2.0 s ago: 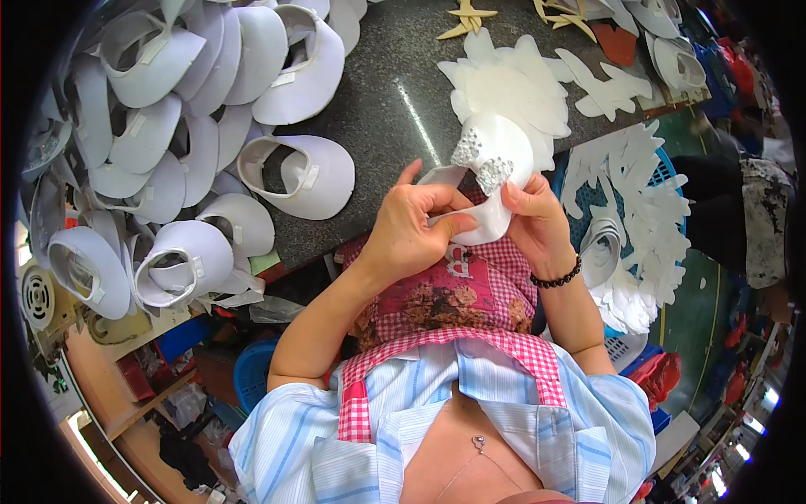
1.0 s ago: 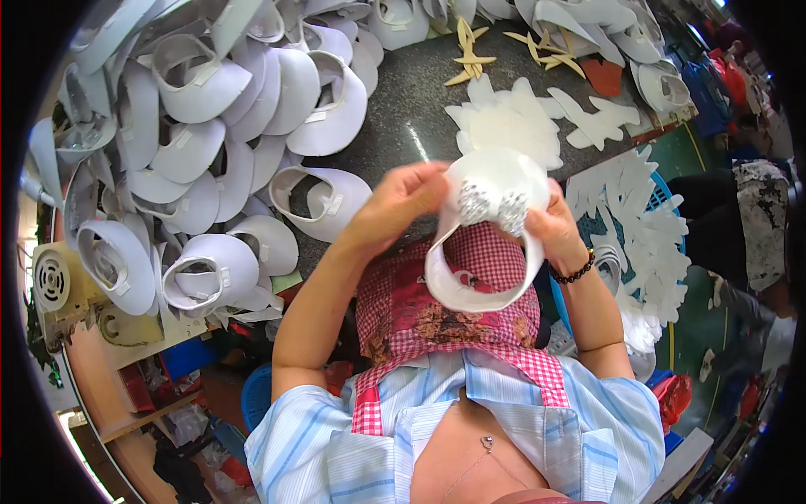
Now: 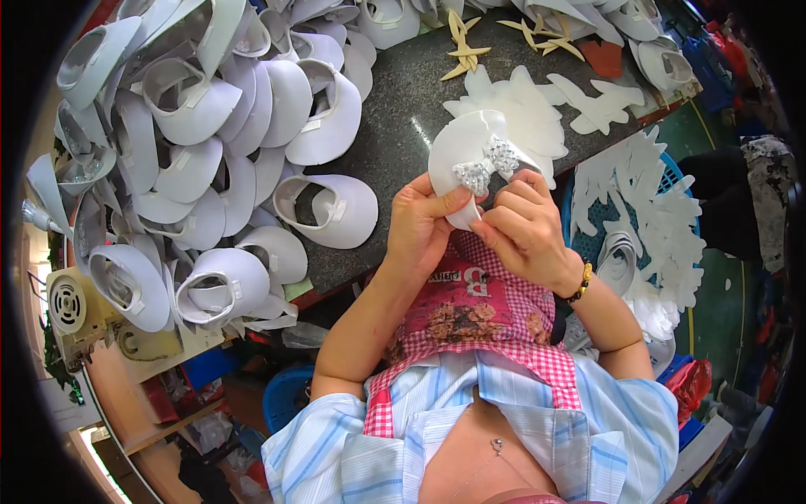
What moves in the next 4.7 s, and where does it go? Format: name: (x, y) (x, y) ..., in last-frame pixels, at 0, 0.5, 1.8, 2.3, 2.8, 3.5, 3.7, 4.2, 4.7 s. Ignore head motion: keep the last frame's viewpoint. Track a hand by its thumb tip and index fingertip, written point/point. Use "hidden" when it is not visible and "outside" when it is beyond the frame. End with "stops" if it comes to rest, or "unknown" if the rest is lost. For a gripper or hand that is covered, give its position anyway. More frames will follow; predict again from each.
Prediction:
white shoe upper with rhinestone bow: (476, 166) (509, 177) (611, 274) stops
plain white shoe upper: (329, 209) (329, 209) (329, 209) (329, 209) (415, 194) (402, 172) (408, 170) stops
left hand: (460, 190)/(464, 172) (483, 210)/(468, 162) (487, 269)/(491, 258) (396, 215)/(373, 192) (438, 246)/(416, 193) (425, 205)/(426, 165) (426, 196)/(429, 169) (526, 150)/(524, 130) (513, 148)/(513, 125)
right hand: (477, 226)/(492, 225) (538, 160)/(518, 163) (615, 293)/(631, 292) (523, 206)/(517, 189) (446, 236)/(432, 218) (499, 214)/(497, 218) (555, 166)/(553, 165) (505, 98)/(504, 87) (485, 103)/(487, 88)

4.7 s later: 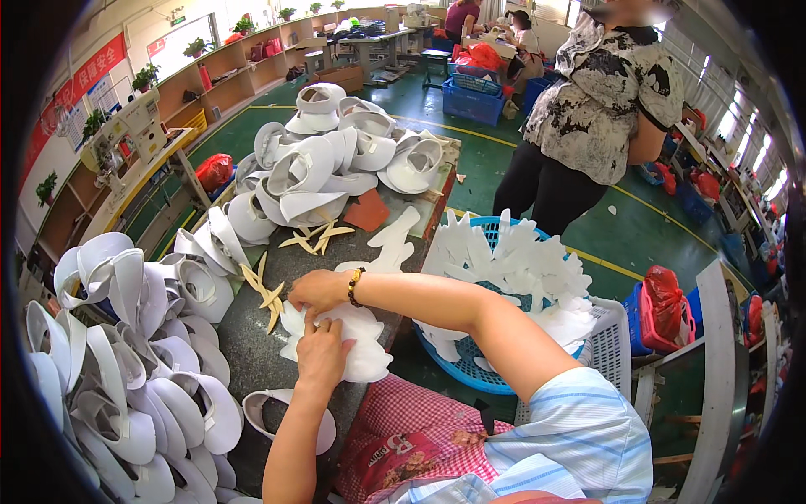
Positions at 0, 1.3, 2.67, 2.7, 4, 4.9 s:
plain white shoe upper: (285, 418) (285, 418) (285, 418) (285, 418) (285, 403) (305, 435)
translucent white crescent sheet: hidden (331, 297) (302, 415) (304, 419) hidden hidden
left hand: (350, 343)/(338, 327) (343, 320)/(344, 317) (282, 435)/(285, 429) (290, 443)/(295, 442) (263, 462)/(252, 440) (313, 469)/(292, 452)
right hand: (311, 320)/(305, 306) (370, 317)/(337, 287) (305, 388)/(313, 392) (307, 396)/(314, 399) (301, 450)/(292, 447) (322, 457)/(313, 459)

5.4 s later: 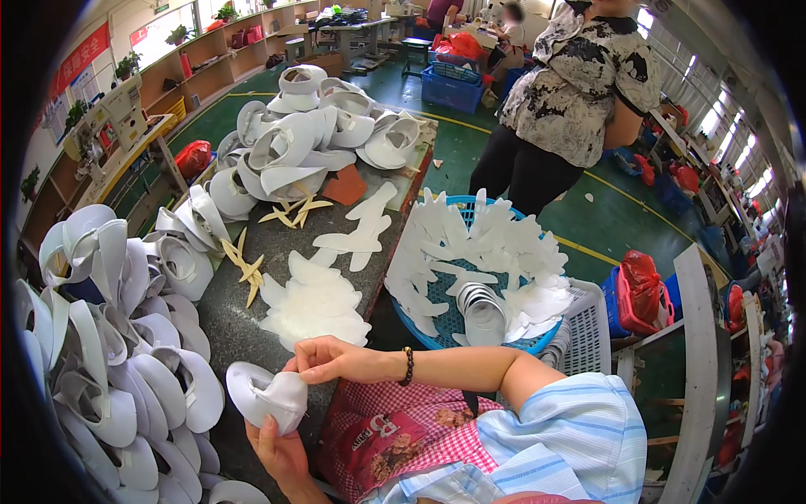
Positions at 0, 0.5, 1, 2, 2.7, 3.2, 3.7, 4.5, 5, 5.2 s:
plain white shoe upper: (268, 396) (254, 386) (270, 403) (263, 390) (260, 365) (263, 374) (267, 374) (308, 401) (365, 443) (369, 434)
long white oval stiffener strip: (344, 242) (344, 242) (344, 242) (344, 243) (242, 368) (242, 377) (242, 377) (292, 413) (329, 456) (333, 449)
left hand: (265, 420)/(253, 389) (275, 434)/(236, 388) (279, 425)/(256, 404) (294, 399)/(286, 389) (295, 375)/(280, 335) (305, 385)/(293, 344) (308, 380)/(293, 348) (354, 434)/(339, 403) (370, 467)/(380, 446) (372, 445)/(377, 437)
right hand: (304, 377)/(305, 376) (306, 405)/(307, 390) (302, 403)/(303, 388) (363, 249)/(371, 234) (293, 351)/(280, 331) (290, 355)/(277, 337) (292, 358)/(284, 339) (311, 375)/(317, 368) (386, 442)/(382, 427) (371, 428)/(378, 413)

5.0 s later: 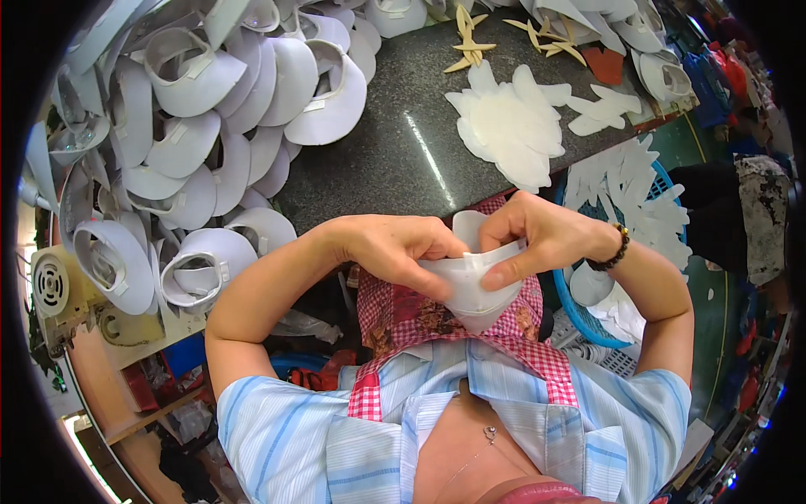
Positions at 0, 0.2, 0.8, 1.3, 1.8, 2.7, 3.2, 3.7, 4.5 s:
plain white shoe upper: (476, 280) (483, 274) (469, 206) (444, 185) (458, 237) (479, 104) (439, 123) (457, 137) (419, 147)
long white oval stiffener strip: (476, 270) (484, 260) (484, 241) hidden hidden hidden hidden hidden hidden
left hand: (448, 306)/(472, 293) (470, 287)/(473, 282) (452, 254)/(463, 235) (406, 249)/(415, 234) (415, 247)/(406, 213) (405, 155)/(419, 132) (431, 131)/(424, 108) (423, 131)/(435, 118) (440, 206)/(459, 175)
right hand: (497, 298)/(498, 278) (492, 271)/(503, 261) (512, 258)/(487, 220) (459, 141)/(485, 152) (510, 206)/(483, 200) (482, 127)/(482, 82) (464, 175)/(463, 122) (469, 184)/(462, 140) (480, 162)/(481, 131)

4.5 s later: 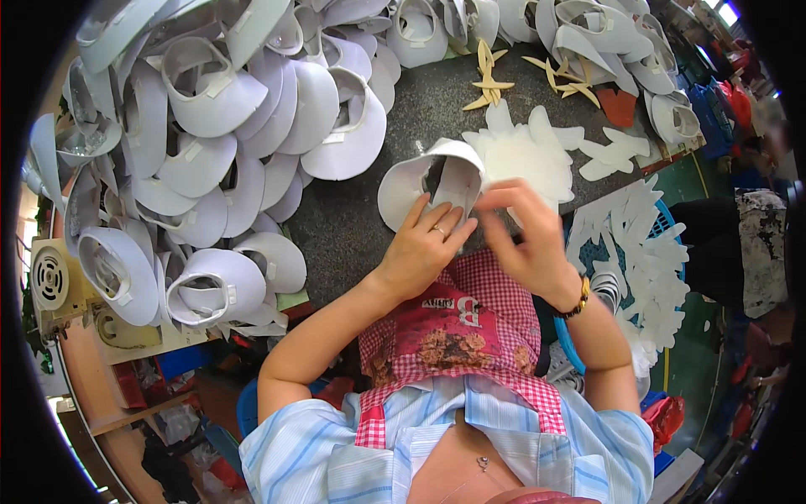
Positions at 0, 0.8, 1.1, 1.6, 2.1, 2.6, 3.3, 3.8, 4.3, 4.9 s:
plain white shoe upper: (432, 186) (455, 183) (454, 181) (456, 182) (455, 174) (472, 178) (459, 171) (471, 188) (478, 192) (471, 184)
left hand: (449, 247)/(469, 218) (447, 227)/(451, 221) (441, 233)/(444, 226) (446, 237)/(447, 230) (448, 227)/(451, 223) (450, 232)/(449, 231) (455, 226)/(460, 200) (477, 235)/(477, 204) (479, 224)/(471, 216) (477, 224)/(470, 223)
right hand: (491, 209)/(495, 180) (489, 214)/(485, 209) (487, 213)/(487, 208) (488, 218)/(486, 212) (485, 216)/(486, 209) (490, 209)/(485, 203) (495, 192)/(494, 200) (495, 191)/(493, 194) (500, 205)/(503, 193) (501, 231)/(505, 207)

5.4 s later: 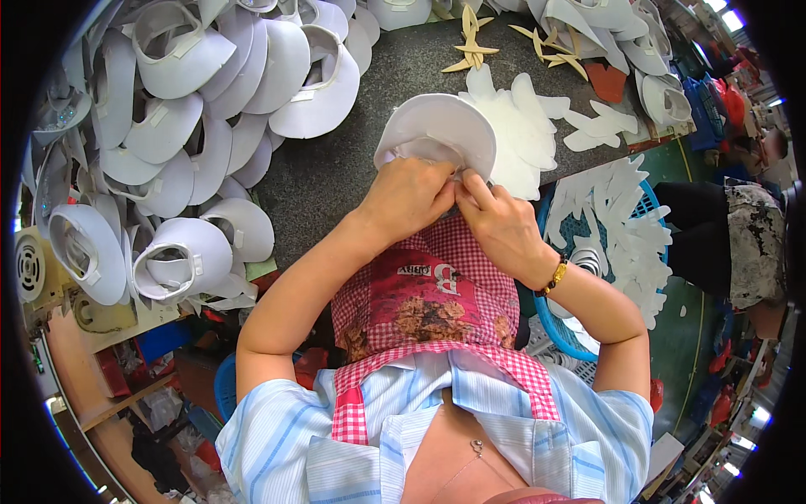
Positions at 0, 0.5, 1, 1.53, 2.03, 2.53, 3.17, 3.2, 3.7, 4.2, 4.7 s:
plain white shoe upper: (437, 142) (441, 147) (464, 158) (460, 144) (446, 210) (444, 153) (418, 158) (421, 156) (411, 161) stops
thin tan pointed strip: hidden hidden hidden hidden hidden hidden (472, 54) (472, 54) (465, 49) (469, 25) (466, 18)
left hand: (450, 181)/(442, 178) (440, 188)/(440, 185) (433, 204)/(434, 198) (426, 198)/(429, 185) (431, 243)/(438, 222) (437, 181)/(447, 167) (441, 185)/(439, 158) (444, 177)/(442, 153) (472, 35)/(454, 48) (478, 26)/(464, 34) (473, 27)/(465, 36)
right hand: (474, 212)/(466, 184) (479, 211)/(465, 182) (503, 221)/(479, 196) (488, 207)/(476, 186) (479, 216)/(483, 182) (476, 175)/(476, 129) (480, 60)/(484, 54) (480, 55)/(484, 50) (471, 59)/(478, 48) (482, 48)/(486, 43) (485, 52)/(487, 47)

